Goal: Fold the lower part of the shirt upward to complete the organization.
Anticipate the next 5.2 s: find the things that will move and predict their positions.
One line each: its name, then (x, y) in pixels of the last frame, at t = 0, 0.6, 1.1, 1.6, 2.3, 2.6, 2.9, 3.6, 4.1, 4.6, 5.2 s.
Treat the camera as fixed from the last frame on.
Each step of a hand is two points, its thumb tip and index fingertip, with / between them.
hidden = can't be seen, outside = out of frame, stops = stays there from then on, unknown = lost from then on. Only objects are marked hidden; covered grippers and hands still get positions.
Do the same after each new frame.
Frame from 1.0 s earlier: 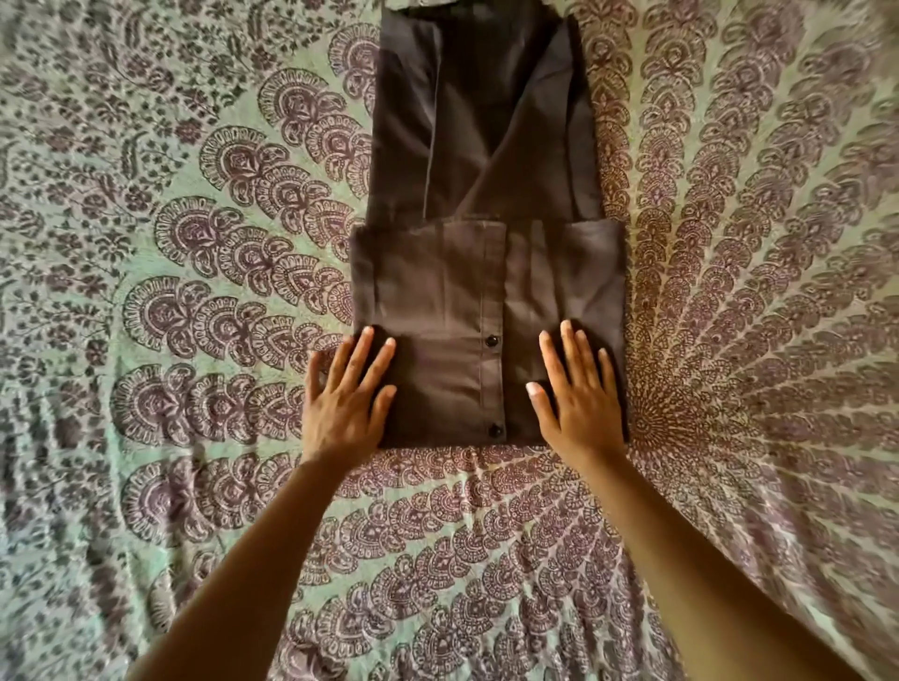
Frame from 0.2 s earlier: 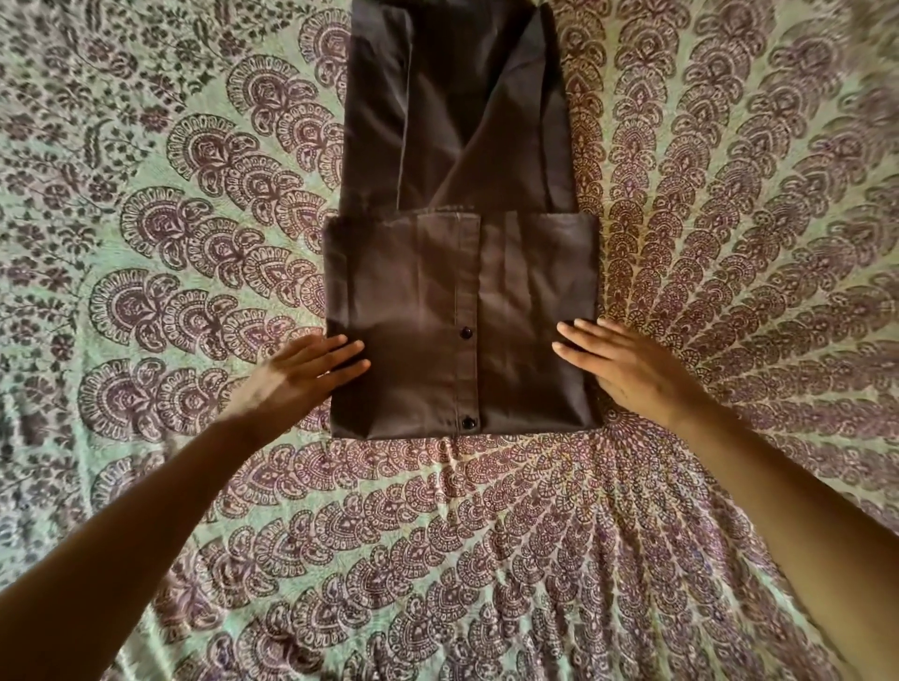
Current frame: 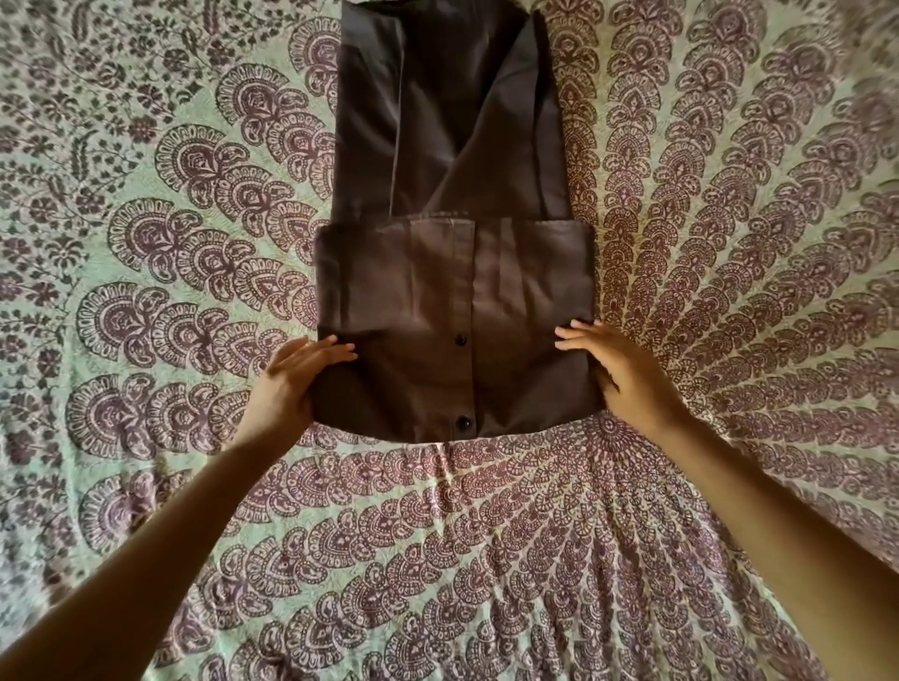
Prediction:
dark brown button-up shirt: (454, 236) (455, 100) (454, 109) (456, 114) (456, 114) (456, 114) (456, 114) (451, 117) outside (530, 74) (461, 346)
right hand: (590, 365)/(557, 336) (600, 51)/(602, 57) (588, 62)/(602, 49) (486, 66)/(499, 25) (491, 121)/(503, 78) (487, 126)/(501, 82) (492, 154)/(513, 111) (507, 144)/(541, 119) outside outside (798, 167)/(703, 204)

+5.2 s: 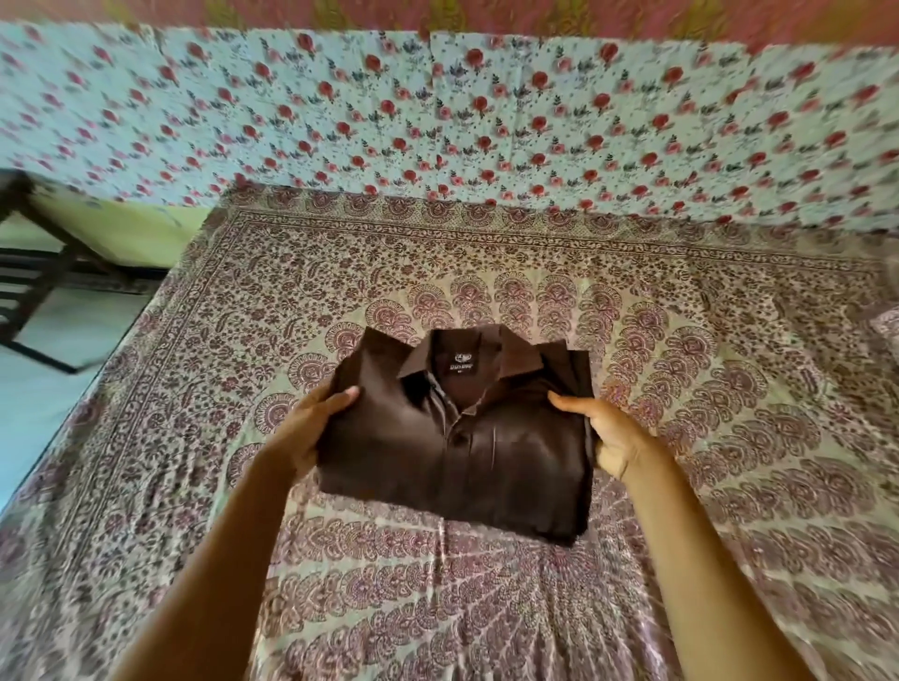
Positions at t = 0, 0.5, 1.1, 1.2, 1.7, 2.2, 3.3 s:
dark brown button-up shirt: (458, 435) (309, 533) outside outside outside (55, 576) (38, 598)
left hand: (358, 393)/(366, 377) (153, 507)/(118, 452) outside outside outside outside outside/(2, 558)
right hand: (540, 399)/(531, 404) (430, 474)/(438, 420) outside outside outside/(67, 610) (127, 566)/(160, 522) (77, 625)/(125, 592)

